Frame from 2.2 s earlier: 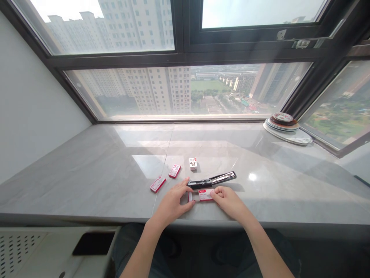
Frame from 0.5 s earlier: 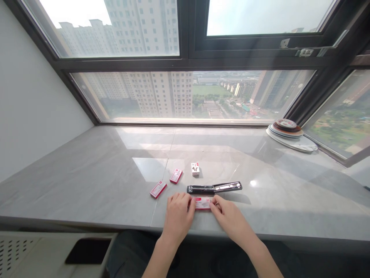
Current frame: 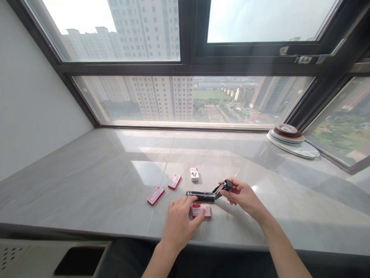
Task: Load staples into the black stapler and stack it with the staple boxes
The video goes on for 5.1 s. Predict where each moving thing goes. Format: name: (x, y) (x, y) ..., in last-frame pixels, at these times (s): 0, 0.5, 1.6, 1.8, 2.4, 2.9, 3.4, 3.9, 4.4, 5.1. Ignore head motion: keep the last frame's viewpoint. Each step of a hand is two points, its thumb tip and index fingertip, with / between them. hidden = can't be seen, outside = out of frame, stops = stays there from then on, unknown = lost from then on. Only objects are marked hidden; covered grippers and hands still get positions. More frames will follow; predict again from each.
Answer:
black stapler: (212, 195) (198, 193) (216, 200) (216, 201) (188, 195) (200, 199) (164, 189) (153, 183) stops
pink staple box: (202, 211) (203, 212) hidden hidden hidden hidden hidden hidden hidden (145, 189)
small white printed box: (194, 174) (194, 174) (196, 175) (197, 178) (180, 185) (184, 186) (160, 179) (149, 174) stops
left hand: (202, 210)/(201, 200) (203, 220)/(205, 212) (198, 185)/(198, 172) (198, 187)/(199, 177) (179, 197)/(177, 183) (184, 197)/(184, 180) (158, 190)/(161, 177) (148, 183)/(151, 172) (148, 183)/(151, 173) (196, 208)/(198, 191)
right hand: (222, 191)/(221, 187) (199, 195)/(200, 191) (216, 195)/(214, 191) (218, 196)/(215, 192) (190, 192)/(190, 186) (201, 197)/(201, 190) (165, 191)/(165, 181) (154, 184)/(154, 179) (154, 185)/(156, 177) (207, 209)/(205, 190)

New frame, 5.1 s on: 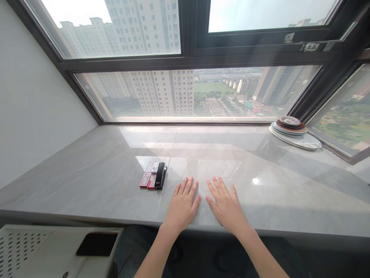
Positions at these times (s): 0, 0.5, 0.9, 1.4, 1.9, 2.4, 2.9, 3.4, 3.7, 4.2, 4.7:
black stapler: (161, 175) (161, 175) (161, 175) (161, 175) (161, 175) (161, 175) (161, 175) (161, 175) (161, 175) (161, 175) (174, 170)

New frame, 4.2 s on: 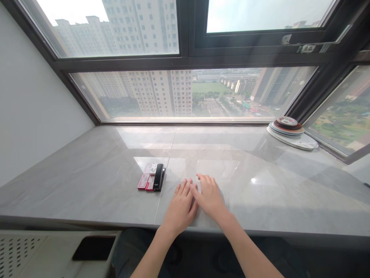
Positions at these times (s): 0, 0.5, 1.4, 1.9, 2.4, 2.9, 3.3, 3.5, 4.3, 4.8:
black stapler: (159, 177) (173, 172) (210, 175) (210, 175) (210, 175) (210, 175) (210, 175) (210, 175) (213, 183) (213, 184)
pink staple box: (150, 183) (150, 183) (150, 183) (166, 187) (206, 197) (199, 198) (208, 199) (210, 199) (206, 200) (206, 200)
strip of silver staples: hidden hidden hidden hidden hidden hidden (210, 197) (209, 198) (201, 184) (198, 185)
left hand: (197, 201)/(199, 185) (193, 202)/(201, 200) (198, 194)/(197, 179) (167, 194)/(170, 185) (201, 205)/(203, 190) (200, 204)/(201, 187) (200, 204)/(201, 187) (195, 194)/(195, 187) stops
right hand: (193, 187)/(196, 176) (171, 173)/(169, 164) (233, 167)/(226, 165) (220, 201)/(216, 199) (213, 193)/(221, 204) (206, 198)/(206, 201) (215, 196)/(213, 198) (218, 205)/(215, 195) (204, 185)/(202, 184) (202, 187)/(200, 187)

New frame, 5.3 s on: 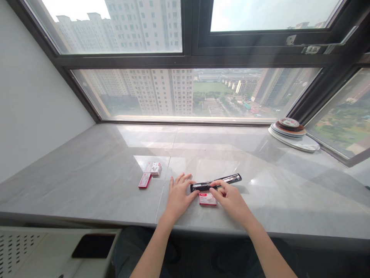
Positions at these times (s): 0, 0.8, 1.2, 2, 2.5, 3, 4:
black stapler: (215, 183) (203, 184) (218, 184) (208, 187) stops
pink staple box: (208, 200) (208, 200) (195, 196) (206, 200) (206, 200) (206, 200) hidden
pink staple box: (145, 181) (145, 181) (145, 181) (147, 179) (184, 193) (202, 195) hidden
pink staple box: (149, 168) (149, 168) (149, 168) (149, 168) (149, 168) (149, 168) (203, 193)
left hand: (197, 191)/(197, 186) (194, 188)/(196, 180) (192, 203)/(207, 189) (154, 181)/(145, 174) (185, 201)/(186, 185) (194, 184)/(194, 169) (207, 203)/(208, 188)
right hand: (213, 190)/(213, 191) (204, 186)/(208, 183) (216, 179)/(216, 180) (210, 185)/(209, 181) (210, 185)/(210, 181) (210, 186)/(209, 188) (210, 186)/(209, 187)

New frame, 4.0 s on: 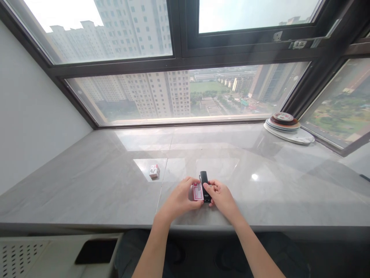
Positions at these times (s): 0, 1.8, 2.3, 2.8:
black stapler: (205, 187) (260, 175) (261, 171) (263, 175)
pink staple box: (198, 191) (257, 182) stops
small white printed box: (154, 171) (248, 166) stops
right hand: (206, 184)/(205, 185) (259, 190)/(256, 185) (257, 185)/(255, 174) (207, 192)/(206, 177)

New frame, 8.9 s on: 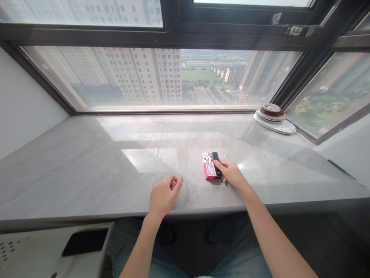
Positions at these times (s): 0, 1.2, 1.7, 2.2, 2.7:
black stapler: (217, 164) (214, 168) (213, 170) (189, 173) (206, 171)
pink staple box: hidden (185, 174) (187, 175) (190, 179) (194, 183)
pink staple box: (210, 170) (163, 163) stops
small white printed box: (207, 158) (185, 153) stops
left hand: (180, 179)/(177, 187) (158, 176)/(154, 169) (190, 179)/(187, 171) (193, 193)/(193, 175) (189, 189)/(192, 179)
right hand: (216, 162)/(213, 168) (216, 166)/(216, 167) (215, 173)/(215, 168) (184, 175)/(184, 171) (230, 159)/(225, 162)

